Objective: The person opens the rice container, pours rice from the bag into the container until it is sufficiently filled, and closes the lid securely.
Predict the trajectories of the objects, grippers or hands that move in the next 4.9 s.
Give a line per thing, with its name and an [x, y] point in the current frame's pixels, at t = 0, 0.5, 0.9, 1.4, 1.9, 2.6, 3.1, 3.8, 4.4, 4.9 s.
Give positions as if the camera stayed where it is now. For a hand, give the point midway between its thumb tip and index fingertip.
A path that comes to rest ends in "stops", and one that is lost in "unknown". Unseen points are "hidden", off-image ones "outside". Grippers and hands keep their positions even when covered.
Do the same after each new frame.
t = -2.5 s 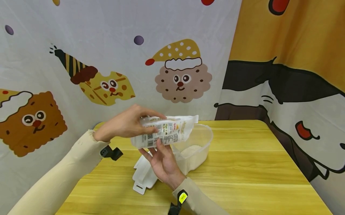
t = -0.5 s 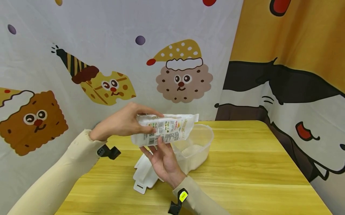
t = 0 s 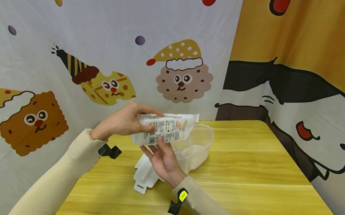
left hand: [160, 125] [160, 124] [160, 125] [160, 125] [160, 126] [161, 125] [162, 125] [163, 118] [155, 119] [156, 118]

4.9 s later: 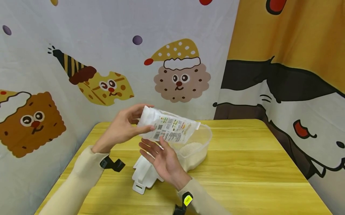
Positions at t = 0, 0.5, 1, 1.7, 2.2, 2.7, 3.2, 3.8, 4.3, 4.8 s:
white printed rice bag: [168, 126] [169, 125] [173, 126] [179, 123] [184, 118] [183, 118] [183, 118] [183, 118] [181, 116] [193, 110]
left hand: [154, 118] [160, 115] [169, 115] [180, 112] [180, 121] [180, 121] [176, 116] [175, 115] [171, 116] [173, 128]
right hand: [155, 136] [160, 155] [191, 116] [187, 119] [193, 113] [193, 113] [195, 120] [195, 120] [196, 120] [205, 113]

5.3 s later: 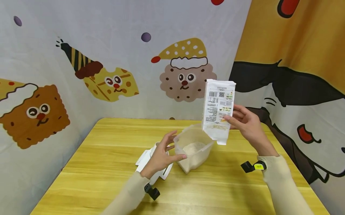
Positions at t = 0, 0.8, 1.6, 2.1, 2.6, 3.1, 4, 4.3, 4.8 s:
white printed rice bag: [218, 111] [234, 126] [237, 143] [239, 152] [239, 156] [243, 155] stops
left hand: [182, 143] [186, 150] stops
right hand: [227, 111] [244, 126] [249, 141] [251, 149] [252, 153] [251, 148] [227, 139] [218, 138] [209, 139]

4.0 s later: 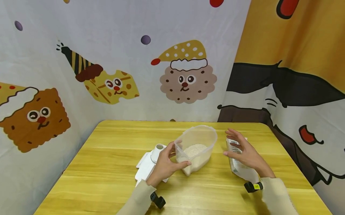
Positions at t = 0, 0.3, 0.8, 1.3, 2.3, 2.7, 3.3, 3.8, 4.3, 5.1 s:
white container lid with spout: [149, 164] [149, 164] [149, 164] [149, 164] [149, 164] [149, 164] [155, 170] [155, 169] [152, 166] [148, 148]
left hand: [186, 152] [187, 152] [187, 152] [186, 152] [160, 155] [154, 164] [152, 172] [149, 172] [146, 166] [142, 148]
right hand: [228, 141] [219, 140] [210, 141] stops

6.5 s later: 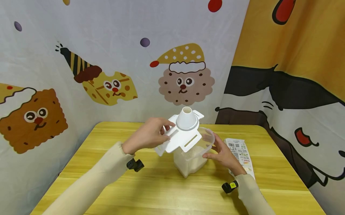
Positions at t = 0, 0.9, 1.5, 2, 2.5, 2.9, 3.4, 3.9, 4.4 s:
white container lid with spout: [182, 133] [196, 142] stops
left hand: [172, 132] [191, 139] [191, 141] [192, 142] [193, 143] [194, 142] [194, 145] stops

